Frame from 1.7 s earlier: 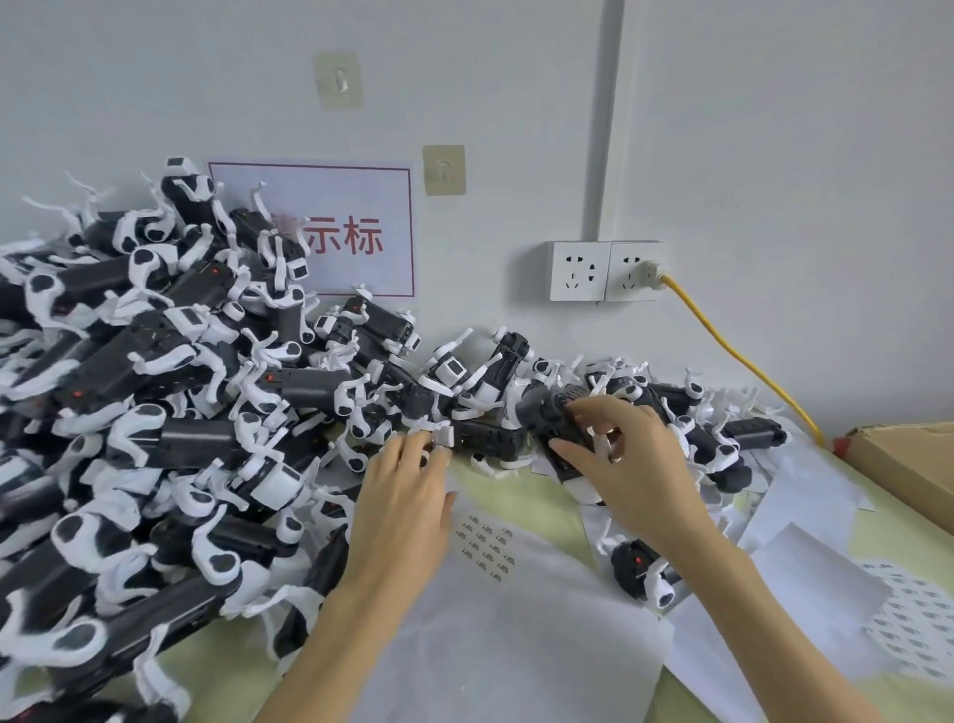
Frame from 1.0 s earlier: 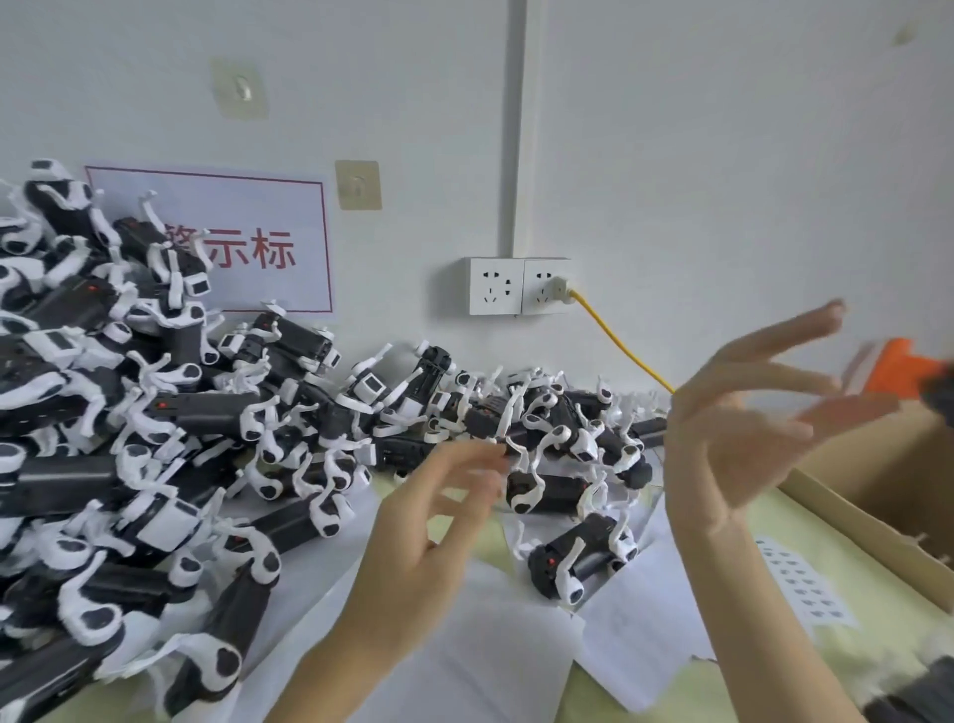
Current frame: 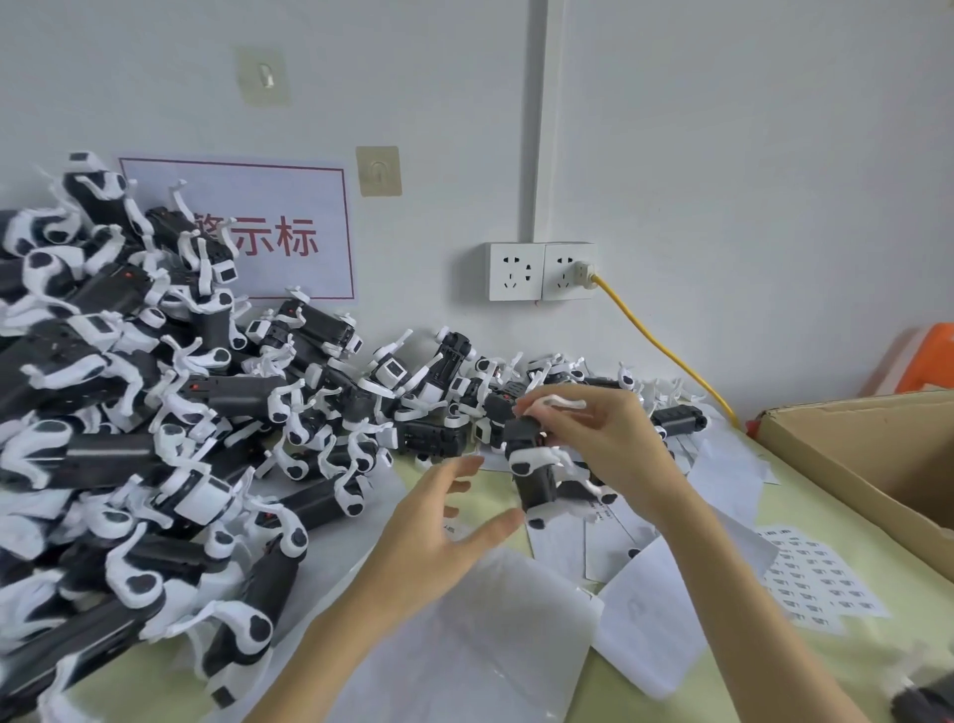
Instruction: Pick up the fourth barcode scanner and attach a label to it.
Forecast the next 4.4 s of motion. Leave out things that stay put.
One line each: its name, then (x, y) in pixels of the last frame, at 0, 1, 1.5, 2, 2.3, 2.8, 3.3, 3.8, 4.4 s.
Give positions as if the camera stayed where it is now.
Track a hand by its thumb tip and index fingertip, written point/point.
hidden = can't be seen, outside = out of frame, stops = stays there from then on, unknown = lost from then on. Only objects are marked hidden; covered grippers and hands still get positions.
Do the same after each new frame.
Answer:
black and white robot dog toy: (537, 470) (472, 457) (459, 450) (452, 451) (474, 465) (442, 438) (471, 461) (440, 443) (392, 456)
left hand: (516, 516)/(491, 458) (443, 495)/(433, 403) (457, 476)/(411, 383) (432, 441)/(386, 384) (465, 511)/(448, 429) (417, 426)/(419, 461) (473, 465)/(460, 432) (373, 407)/(426, 428) (371, 417)/(364, 407)
right hand: (539, 406)/(525, 408) (510, 397)/(499, 367) (500, 423)/(481, 430) (500, 413)/(491, 425) (519, 413)/(507, 470) (493, 410)/(459, 433) (487, 457)/(444, 464) (486, 426)/(447, 449) (439, 507)/(436, 432)

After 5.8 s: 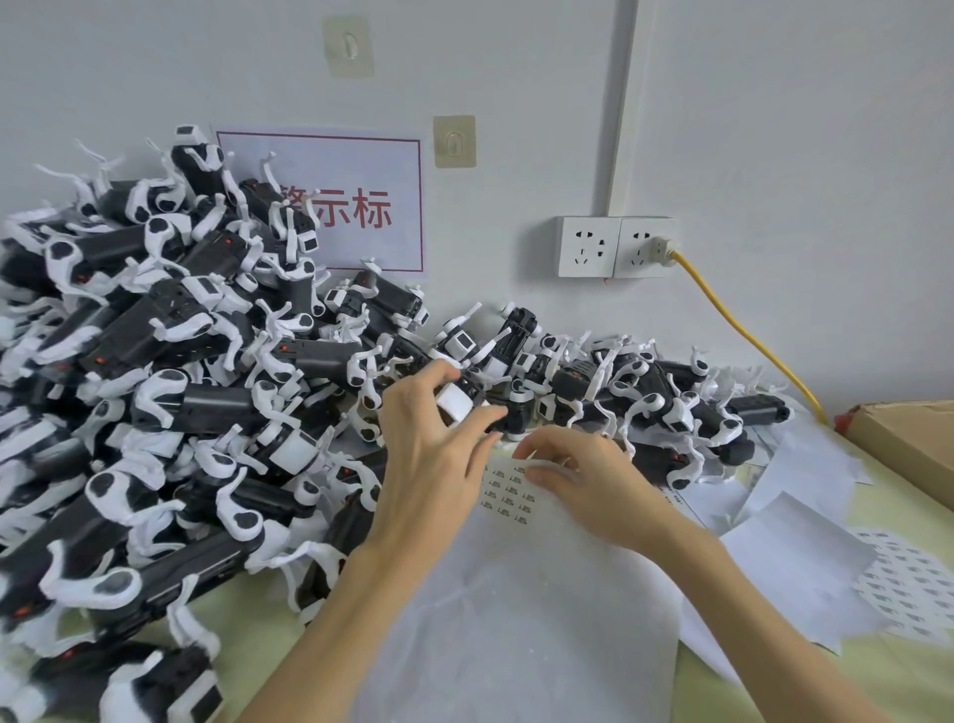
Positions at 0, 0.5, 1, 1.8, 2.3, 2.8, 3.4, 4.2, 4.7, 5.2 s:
black and white robot dog toy: (474, 402) (476, 419) (483, 423) (481, 425) (482, 426) (478, 422) (486, 379) (502, 431) (502, 428) (506, 438)
white sheet of small labels: (525, 599) (526, 607) (530, 612) (528, 617) (528, 616) (524, 614) (535, 621) stops
small label sticker: hidden hidden hidden hidden (512, 483) (523, 459) (528, 438) (535, 404) (533, 404) (520, 421)
left hand: (487, 432)/(493, 412) (499, 457)/(486, 465) (501, 473)/(499, 473) (493, 470)/(493, 474) (493, 471)/(492, 473) (486, 466)/(495, 454) (498, 412)/(470, 363) (494, 431)/(495, 361) (496, 429)/(499, 360) (502, 438)/(517, 372)
right hand: (528, 467)/(518, 460) (514, 487)/(510, 468) (522, 491)/(524, 492) (523, 489)/(514, 478) (519, 490)/(512, 474) (526, 461)/(522, 465) (545, 406)/(527, 406) (545, 406)/(532, 407) (538, 416)/(534, 411) (522, 422)/(541, 381)

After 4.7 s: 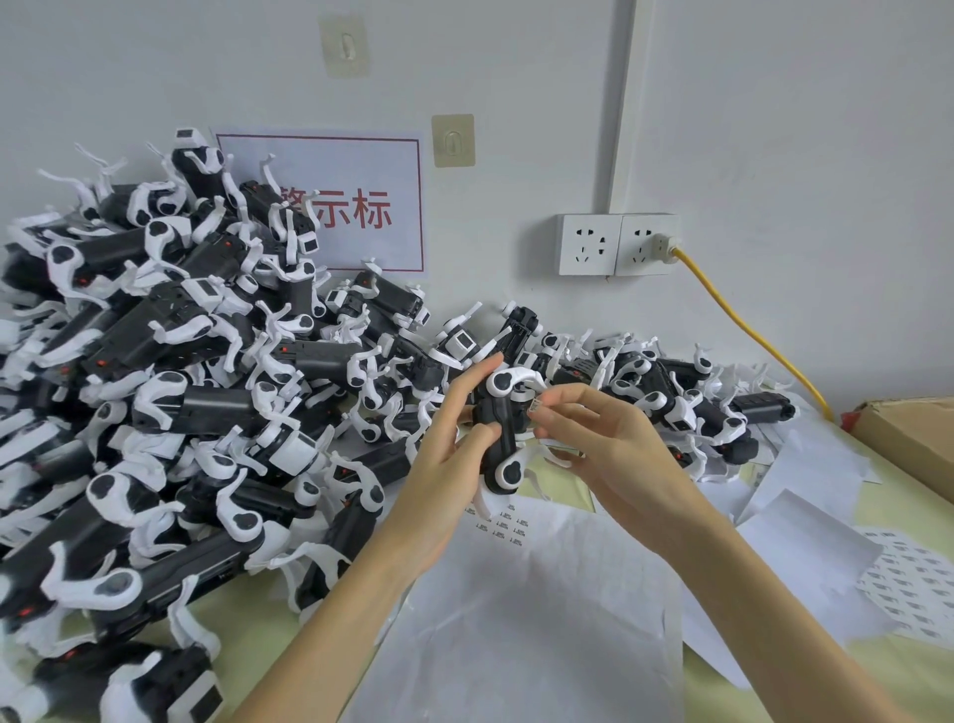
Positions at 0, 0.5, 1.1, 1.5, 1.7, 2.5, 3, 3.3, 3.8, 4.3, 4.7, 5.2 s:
black and white robot dog toy: (501, 428) (505, 438) (513, 446) (515, 447) (515, 448) (515, 451) (517, 455) (517, 457) (520, 459) (517, 454) (515, 458) (513, 460)
small label sticker: (532, 404) (519, 421) (517, 421) hidden hidden hidden hidden hidden hidden (522, 428) hidden hidden
left hand: (495, 429)/(498, 360) (501, 439)/(516, 371) (501, 427)/(522, 374) (504, 426)/(528, 379) (504, 427)/(527, 378) (510, 419)/(530, 382) (509, 423)/(534, 385) stops
right hand: (537, 416)/(533, 410) (521, 422)/(540, 381) (520, 421)/(547, 378) (521, 422)/(545, 383) (522, 424)/(545, 384) (524, 424)/(541, 388) (522, 433)/(525, 412) (523, 439)/(524, 425) (522, 447)/(527, 442) (532, 439)/(518, 429) (517, 432)/(520, 438) (518, 433)/(523, 440)

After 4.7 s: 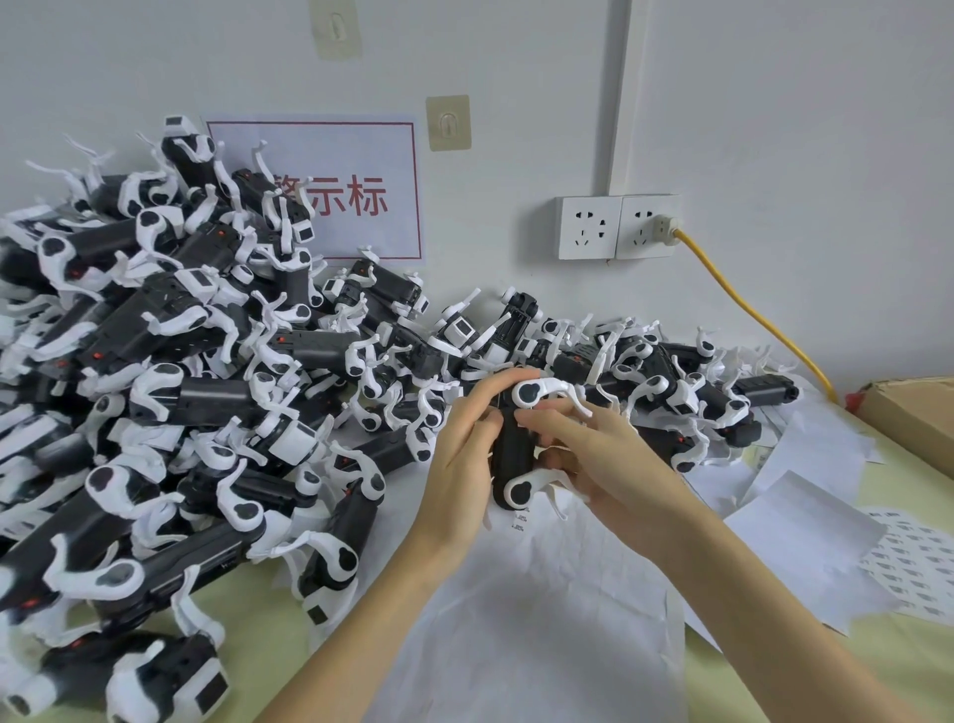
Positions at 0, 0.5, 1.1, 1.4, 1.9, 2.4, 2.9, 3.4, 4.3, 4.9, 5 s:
black and white robot dog toy: (514, 444) (512, 446) (512, 425) (528, 394) (524, 400) (500, 408) (518, 389) (533, 391) (536, 388) (528, 392) (528, 392)
left hand: (489, 421)/(531, 380) (494, 413)/(533, 375) (504, 388)/(504, 383) (526, 417)/(492, 367) (512, 434)/(479, 335) (510, 387)/(505, 375) (505, 393)/(481, 351) (532, 417)/(496, 383) (538, 409)/(497, 390) (526, 408)/(497, 386) (521, 407)/(498, 386)
right hand: (516, 418)/(519, 424) (517, 419)/(522, 425) (528, 410)/(517, 401) (565, 383)/(554, 363) (548, 436)/(560, 357) (537, 422)/(510, 408) (536, 437)/(555, 365) (557, 393)/(560, 355) (565, 397)/(560, 351) (551, 395)/(553, 375) (542, 410)/(550, 378)

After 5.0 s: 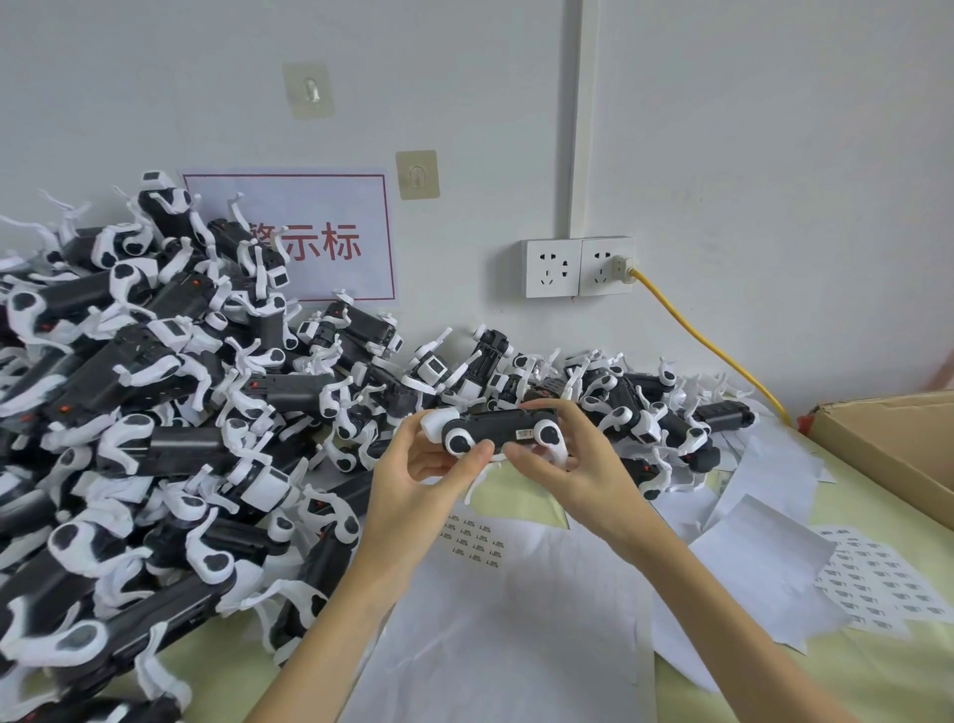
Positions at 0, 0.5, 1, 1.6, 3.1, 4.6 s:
black and white robot dog toy: (496, 429) (531, 408) hidden hidden hidden hidden
black and white robot dog toy: (638, 473) (638, 473) (638, 473) (592, 466) (506, 444) (494, 456)
left hand: (489, 445)/(467, 425) (435, 415)/(426, 393) (425, 421)/(461, 438) (436, 427)/(467, 452) (485, 479)/(473, 421) (459, 427)/(482, 460)
right hand: (510, 447)/(517, 415) (581, 387)/(550, 413) (745, 356)/(707, 361) (554, 459)/(554, 466) (533, 465)/(542, 377) (537, 418)/(508, 466)

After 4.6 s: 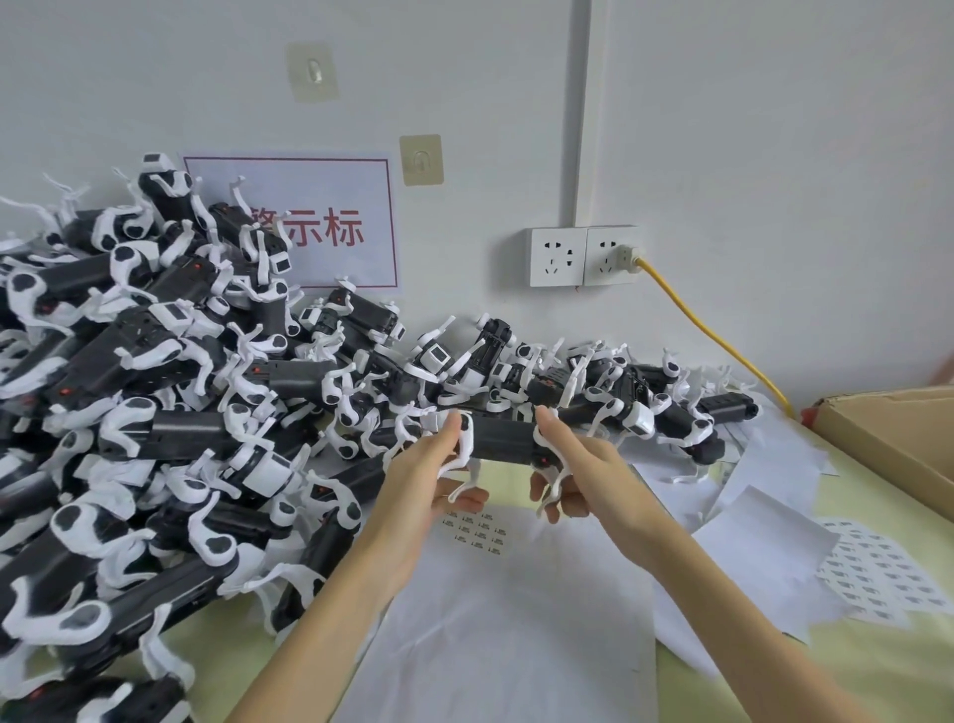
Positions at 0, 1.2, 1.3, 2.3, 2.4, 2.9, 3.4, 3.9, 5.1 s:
black and white robot dog toy: (501, 441) (497, 442) (503, 435) (489, 425) (484, 432) (481, 444) (422, 430) (440, 421) (446, 429)
left hand: (463, 414)/(485, 447) (433, 397)/(471, 419) (445, 389)/(481, 408) (467, 422)/(456, 385) (463, 410)/(457, 398) (459, 408)/(454, 411) (413, 405)/(440, 414) (448, 443)/(478, 440) (468, 466)/(469, 475)
right hand: (542, 406)/(511, 454) (504, 462)/(503, 427) (508, 450)/(505, 432) (528, 436)/(561, 357) (535, 415)/(547, 373) (537, 412)/(517, 411) (478, 535)/(479, 496) (509, 476)/(493, 473) (498, 477)/(486, 461)

